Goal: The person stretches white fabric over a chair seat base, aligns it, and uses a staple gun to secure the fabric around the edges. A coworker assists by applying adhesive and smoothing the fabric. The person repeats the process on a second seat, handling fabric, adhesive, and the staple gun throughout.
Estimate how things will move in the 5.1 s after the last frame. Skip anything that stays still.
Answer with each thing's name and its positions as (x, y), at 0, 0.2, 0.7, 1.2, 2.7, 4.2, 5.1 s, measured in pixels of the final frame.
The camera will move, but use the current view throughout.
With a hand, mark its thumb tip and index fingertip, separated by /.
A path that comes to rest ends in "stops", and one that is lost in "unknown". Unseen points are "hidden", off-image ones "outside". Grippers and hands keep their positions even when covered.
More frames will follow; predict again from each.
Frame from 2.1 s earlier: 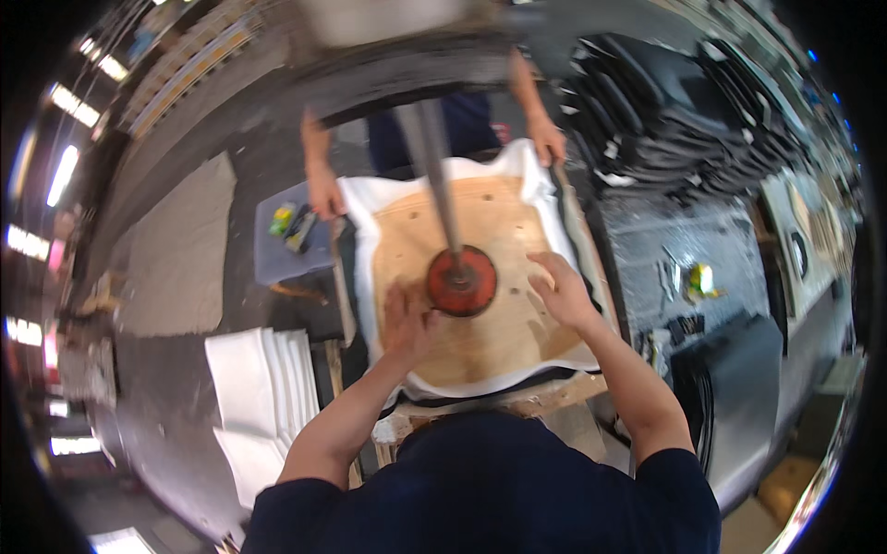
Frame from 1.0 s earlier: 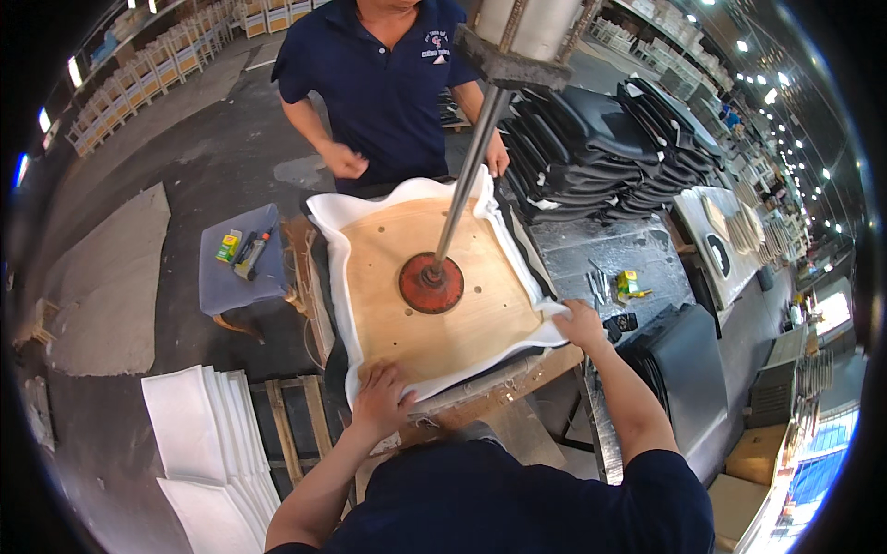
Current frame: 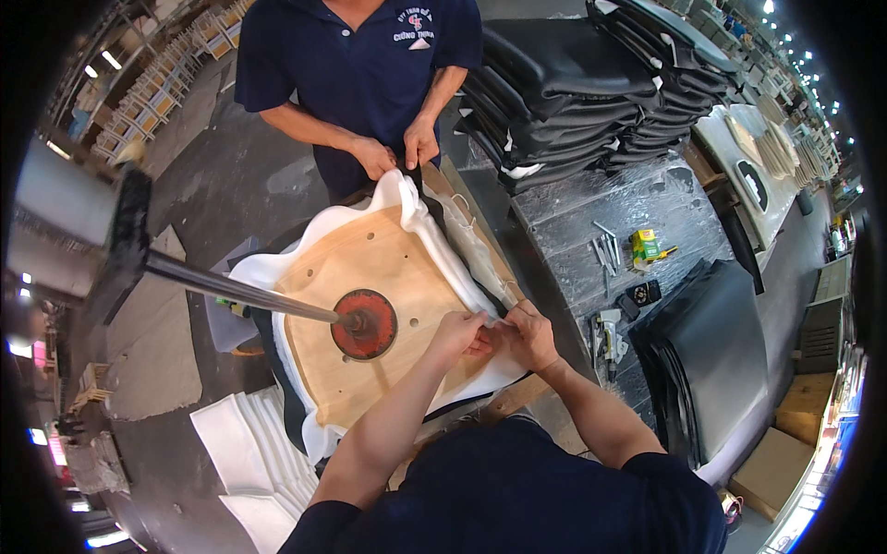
wooden chair seat with white padding and black cover: (377, 319) (372, 322) (374, 322) (369, 325) (375, 324) (359, 331) (368, 319)
left hand: (487, 309)/(489, 326) (490, 308)/(493, 320) (434, 374)/(433, 370) (311, 423)/(303, 415) (384, 412)/(407, 430) (352, 432)/(379, 439) (352, 417)/(373, 438)
right hand: (499, 325)/(509, 323) (502, 326)/(506, 325) (505, 323)/(507, 312) (375, 434)/(375, 422) (429, 389)/(429, 423) (391, 444)/(382, 428) (389, 427)/(401, 418)

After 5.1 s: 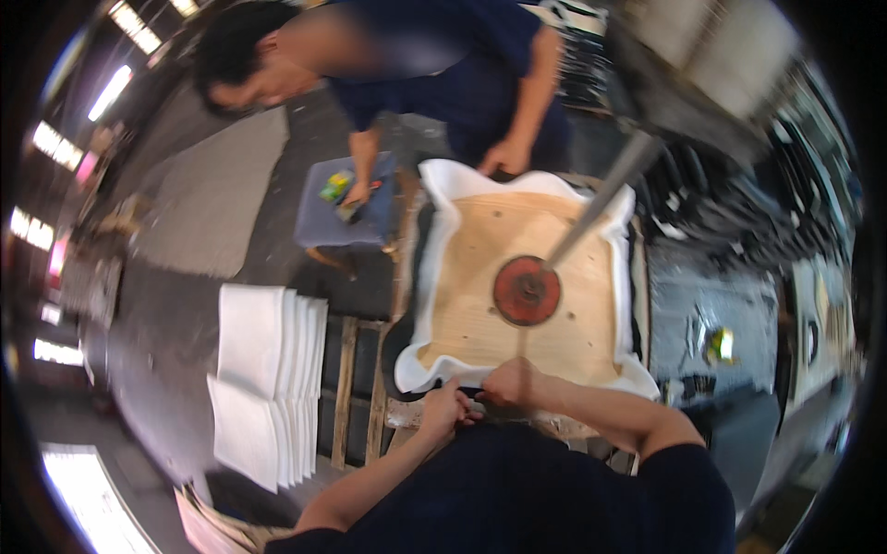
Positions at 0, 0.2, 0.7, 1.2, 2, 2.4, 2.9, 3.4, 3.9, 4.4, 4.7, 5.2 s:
wooden chair seat with white padding and black cover: (524, 288) (524, 295) (528, 295) (528, 291) (544, 301) (531, 294) (543, 300) (543, 300) (543, 300) (532, 301) stops
gray pneumatic staple gun: (672, 393) (672, 393) (672, 393) (672, 393) (672, 393) (672, 393) (663, 390) (666, 401) (696, 449) (631, 451) (613, 425) (619, 413)
left hand: (452, 373)/(466, 403) (442, 376)/(453, 406) (488, 391)/(503, 414) (534, 382)/(554, 402) (523, 382)/(536, 409) (510, 371)/(519, 398) (529, 418)/(529, 424) (542, 445)/(540, 447) (529, 455)/(528, 445) (568, 392)/(565, 378) (576, 388)/(570, 375) (590, 384)/(582, 369)
right hand: (484, 398)/(498, 394) (483, 406)/(489, 402) (592, 409)/(592, 398) (582, 403)/(579, 395) (563, 414)/(561, 408) (653, 416)/(645, 418) (652, 404)/(658, 400) (653, 405)/(662, 401) (682, 440)/(681, 436) (609, 449)/(614, 435) (590, 427)/(602, 413) (596, 412)/(605, 404)

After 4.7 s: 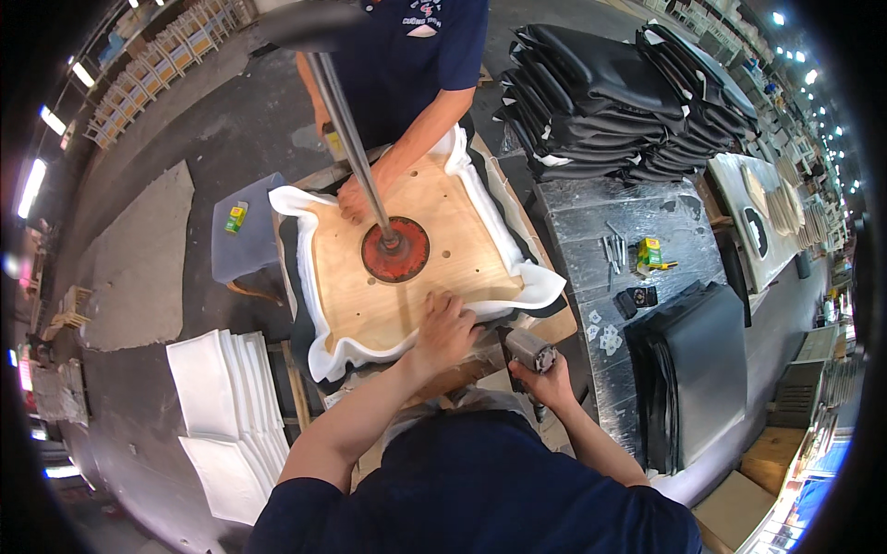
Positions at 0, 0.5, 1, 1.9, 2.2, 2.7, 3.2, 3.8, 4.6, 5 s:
gray pneumatic staple gun: (528, 355) (528, 341) (533, 319) (513, 287) (509, 288) (514, 281) (508, 277) (511, 280) (474, 341) (448, 340)
left hand: (479, 330)/(468, 319) (492, 322)/(480, 310) (488, 302)/(478, 304) (489, 303)/(481, 304) (484, 298)/(482, 299) (458, 337)/(456, 331) (423, 373)/(415, 363) (427, 363)/(412, 362) (425, 342)/(417, 349) (427, 340)/(419, 348)
right hand: (508, 365)/(519, 349) (506, 347)/(517, 337) (513, 331)/(520, 329) (501, 302)/(514, 303) (497, 303)/(509, 303) (495, 297)/(508, 295) (492, 294)/(506, 290) (493, 298)/(508, 291) (459, 353)/(466, 343) (434, 355)/(445, 352)

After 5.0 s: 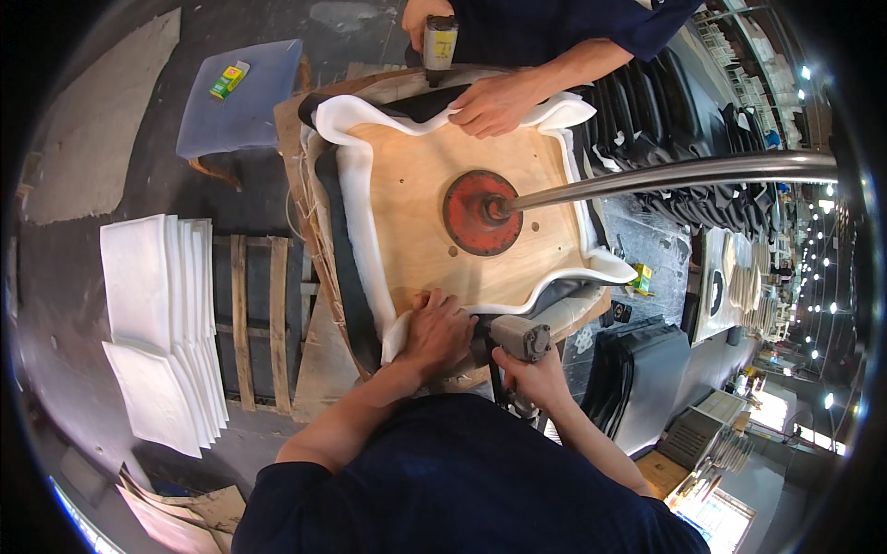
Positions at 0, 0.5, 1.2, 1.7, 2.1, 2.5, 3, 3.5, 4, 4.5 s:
gray pneumatic staple gun: (517, 342) (509, 336) (594, 342) (578, 295) (574, 295) (578, 297) (568, 298) (572, 302) (562, 301) (563, 316)
left hand: (473, 322)/(460, 327) (472, 323)/(459, 328) (536, 301)/(529, 280) (539, 295)/(529, 286) (539, 295)/(533, 291) (536, 302)/(526, 297) (532, 297)/(525, 297) (526, 303)/(518, 295) (527, 306)/(518, 301) (520, 308)/(512, 305)
right hand: (493, 351)/(497, 346) (485, 346)/(493, 336) (578, 342)/(580, 327) (561, 305)/(562, 301) (556, 306)/(564, 306) (560, 308)/(567, 307) (552, 315)/(562, 311) (554, 317)/(557, 306) (543, 315)/(550, 308) (544, 327)/(550, 319)

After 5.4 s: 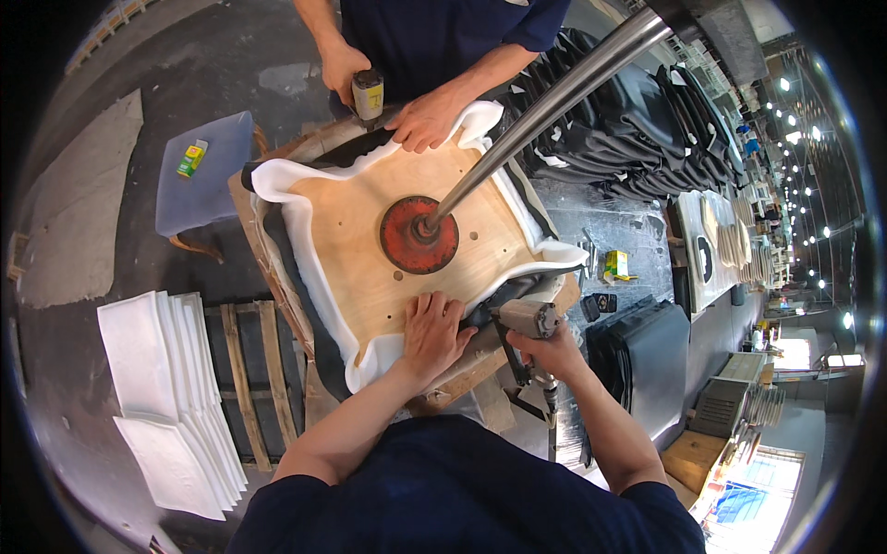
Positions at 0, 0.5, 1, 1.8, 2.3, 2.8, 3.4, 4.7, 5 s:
gray pneumatic staple gun: (527, 323) (515, 323) (509, 318) (508, 329) (497, 325) (490, 336) (493, 338) (495, 351) (499, 340)
left hand: (473, 330)/(461, 314) (471, 323)/(463, 322) (466, 326)/(456, 323) (458, 332)/(454, 321) (456, 327)/(452, 318) (452, 322)/(446, 319) (448, 324)/(445, 319) (443, 377)/(444, 333) (440, 386)/(445, 367)
right hand: (507, 336)/(509, 321) (495, 337)/(502, 326) (489, 333)/(499, 324) (486, 343)/(492, 332) (476, 341)/(486, 334) (472, 352)/(481, 339) (474, 351)/(480, 336) (471, 360)/(481, 339) (477, 352)/(486, 335)

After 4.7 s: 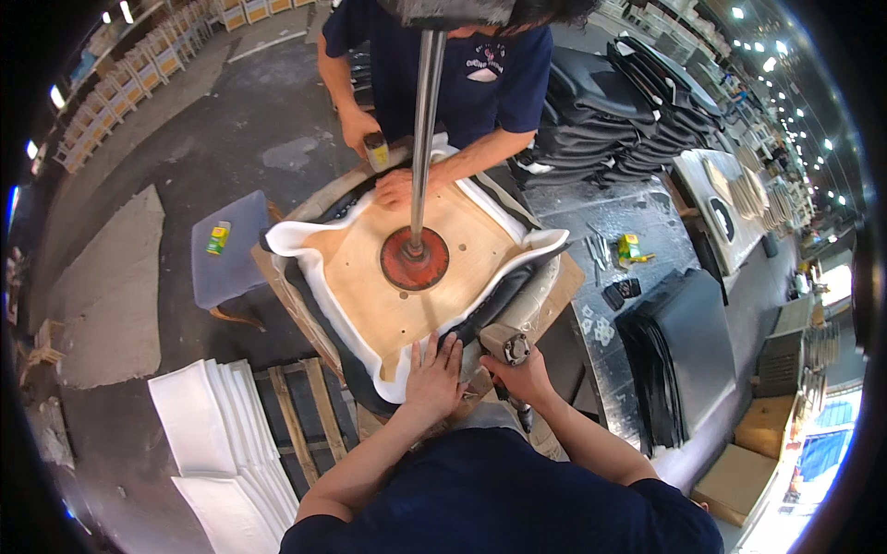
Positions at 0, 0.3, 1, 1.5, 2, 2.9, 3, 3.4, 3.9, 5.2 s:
gray pneumatic staple gun: (504, 348) (507, 338) (504, 342) (516, 359) (518, 359) (513, 403) (494, 416) (496, 414) (549, 259) (527, 251)
left hand: (464, 383)/(457, 342) (457, 387)/(458, 368) (394, 407)/(392, 393) (404, 395)/(403, 383) (402, 406)/(402, 389) (402, 398)/(404, 370) (407, 399)/(412, 373) (394, 387)/(395, 361) (384, 354)/(380, 356) (381, 361)/(376, 359)
right hand: (482, 360)/(492, 340) (487, 351)/(496, 336) (488, 354)/(495, 334) (494, 363)/(503, 349) (495, 362)/(506, 347) (493, 416)/(496, 402) (475, 430)/(480, 415) (475, 428)/(484, 412) (542, 283)/(539, 254) (526, 275)/(518, 255)

